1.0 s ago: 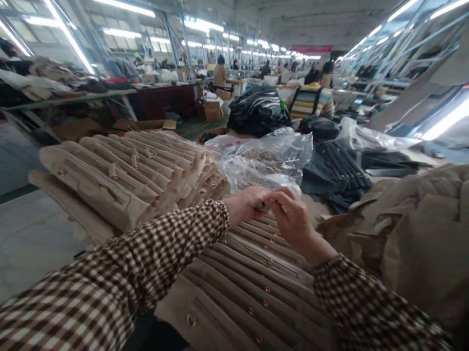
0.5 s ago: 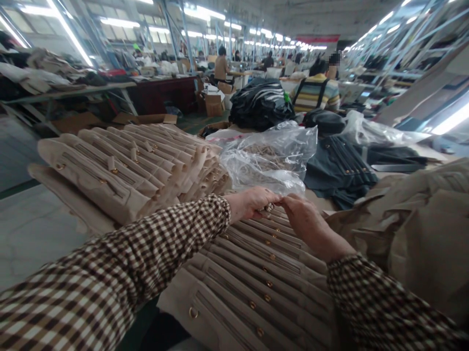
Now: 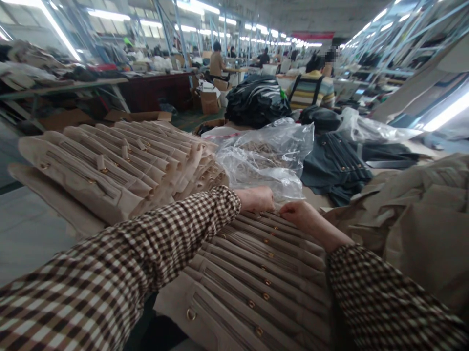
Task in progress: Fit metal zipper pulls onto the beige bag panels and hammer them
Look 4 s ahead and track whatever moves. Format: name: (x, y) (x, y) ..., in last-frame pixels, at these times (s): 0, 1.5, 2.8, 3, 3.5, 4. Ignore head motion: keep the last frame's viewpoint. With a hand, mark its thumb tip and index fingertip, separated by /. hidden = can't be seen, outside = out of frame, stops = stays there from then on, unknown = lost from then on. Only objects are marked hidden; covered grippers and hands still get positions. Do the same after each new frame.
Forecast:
right hand: (284, 215)/(280, 219) (267, 185)/(269, 186) (274, 212)/(273, 218) (271, 212)/(274, 219) (275, 215)/(272, 219) (267, 207)/(266, 212)

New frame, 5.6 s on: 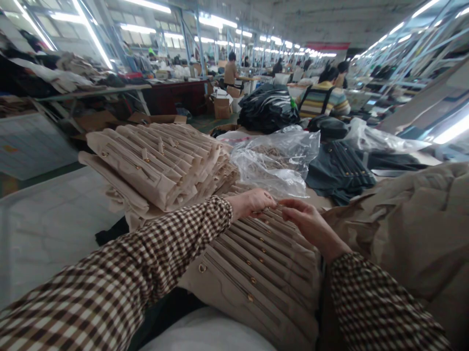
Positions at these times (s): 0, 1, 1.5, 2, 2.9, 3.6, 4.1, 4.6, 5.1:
gold zipper pull with beige tab: hidden hidden hidden hidden hidden (275, 199) (273, 204) (270, 212) (267, 220)
right hand: (283, 210)/(277, 208) (283, 216)/(279, 218) (264, 205)/(264, 206) (276, 205)/(282, 209) (279, 220)/(273, 220) (272, 203)/(270, 204) (271, 204)/(273, 207) (270, 213)/(273, 216) (275, 224)/(270, 226)

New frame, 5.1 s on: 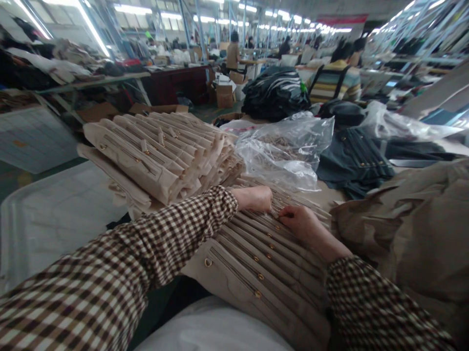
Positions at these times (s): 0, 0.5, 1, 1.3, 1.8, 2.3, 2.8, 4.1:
handful of gold zipper pulls with beige tabs: hidden hidden hidden (268, 205) (269, 212) hidden hidden (263, 213)
gold zipper pull with beige tab: hidden hidden hidden hidden (288, 197) (283, 210) (278, 220) hidden
right hand: (283, 218)/(278, 221) (282, 219)/(277, 221) (282, 216)/(279, 218) (275, 208)/(273, 208) (289, 197)/(288, 196) (279, 218)/(280, 215) (281, 228)/(277, 228) (278, 209)/(277, 207)

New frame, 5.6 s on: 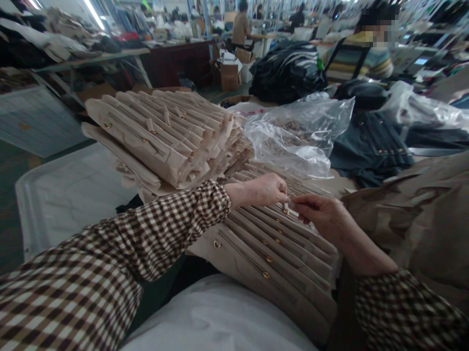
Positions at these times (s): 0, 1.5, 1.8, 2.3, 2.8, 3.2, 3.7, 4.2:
handful of gold zipper pulls with beige tabs: hidden (253, 208) (256, 204) (270, 204) hidden hidden hidden hidden
left hand: (285, 201)/(282, 204) (254, 223)/(250, 225) (258, 218)/(256, 221) (271, 215)/(269, 219) (271, 213)/(267, 217) (271, 212)/(267, 215) (269, 212)/(266, 213) (265, 208)/(261, 210)
right hand: (292, 207)/(288, 206) (292, 243)/(275, 226) (291, 243)/(275, 226) (286, 221)/(279, 222) stops

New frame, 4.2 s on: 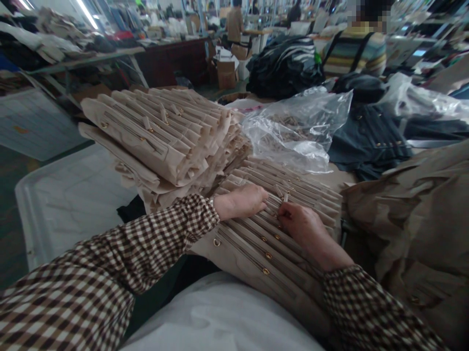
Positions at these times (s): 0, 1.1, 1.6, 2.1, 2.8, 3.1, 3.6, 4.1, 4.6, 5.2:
handful of gold zipper pulls with beige tabs: hidden hidden hidden hidden (273, 209) hidden hidden hidden (264, 225) hidden
gold zipper pull with beige tab: hidden (285, 207) (280, 224) (278, 220) hidden hidden hidden hidden hidden hidden
gold zipper pull with beige tab: hidden hidden hidden hidden (289, 214) (281, 231) (278, 233) (275, 231) hidden hidden
gold zipper pull with beige tab: hidden hidden hidden hidden hidden hidden hidden hidden (275, 205) (276, 231)
left hand: (265, 204)/(261, 206) (286, 209)/(283, 213) (278, 219)/(274, 223) (271, 213)/(268, 215) (284, 219)/(285, 220) (280, 228)/(276, 233) (274, 224)/(269, 228) (267, 220)/(262, 225) (284, 199)/(282, 212) (278, 232)/(266, 236)
right hand: (284, 217)/(281, 218) (290, 210)/(289, 205) (288, 229)/(283, 231) (286, 226)/(283, 229) (291, 216)/(291, 217) (283, 236)/(278, 238) (285, 238)/(278, 238) (283, 236)/(281, 239) (264, 222)/(263, 218) (271, 233)/(276, 237)

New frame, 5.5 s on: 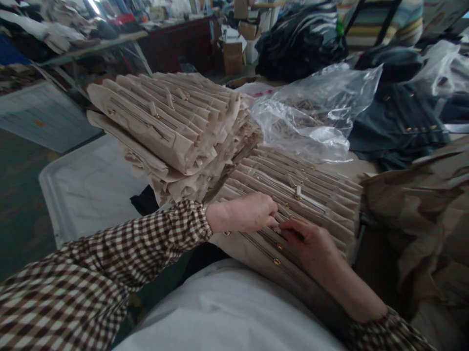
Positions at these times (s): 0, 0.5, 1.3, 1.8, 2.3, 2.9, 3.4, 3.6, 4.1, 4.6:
handful of gold zipper pulls with beige tabs: hidden hidden (273, 220) (278, 227) (272, 236) hidden hidden hidden (268, 222) (270, 225)
gold zipper pull with beige tab: hidden hidden (295, 193) (294, 208) (293, 223) (279, 242) stops
left hand: (275, 222)/(266, 226) (274, 222)/(265, 222) (300, 188)/(292, 212) (291, 188)/(298, 212) (306, 215)/(288, 236) (276, 235)/(267, 245) (277, 236)/(268, 243) (274, 235)/(266, 240) (292, 181)/(296, 210) (295, 205)/(287, 219)
right hand: (284, 230)/(276, 233) (284, 231)/(277, 234) (274, 226)/(273, 216) (273, 228)/(269, 218) (298, 226)/(297, 231) (286, 245)/(280, 248) (289, 246)/(281, 250) (289, 246)/(283, 250) (273, 223)/(268, 216) (295, 226)/(287, 231)

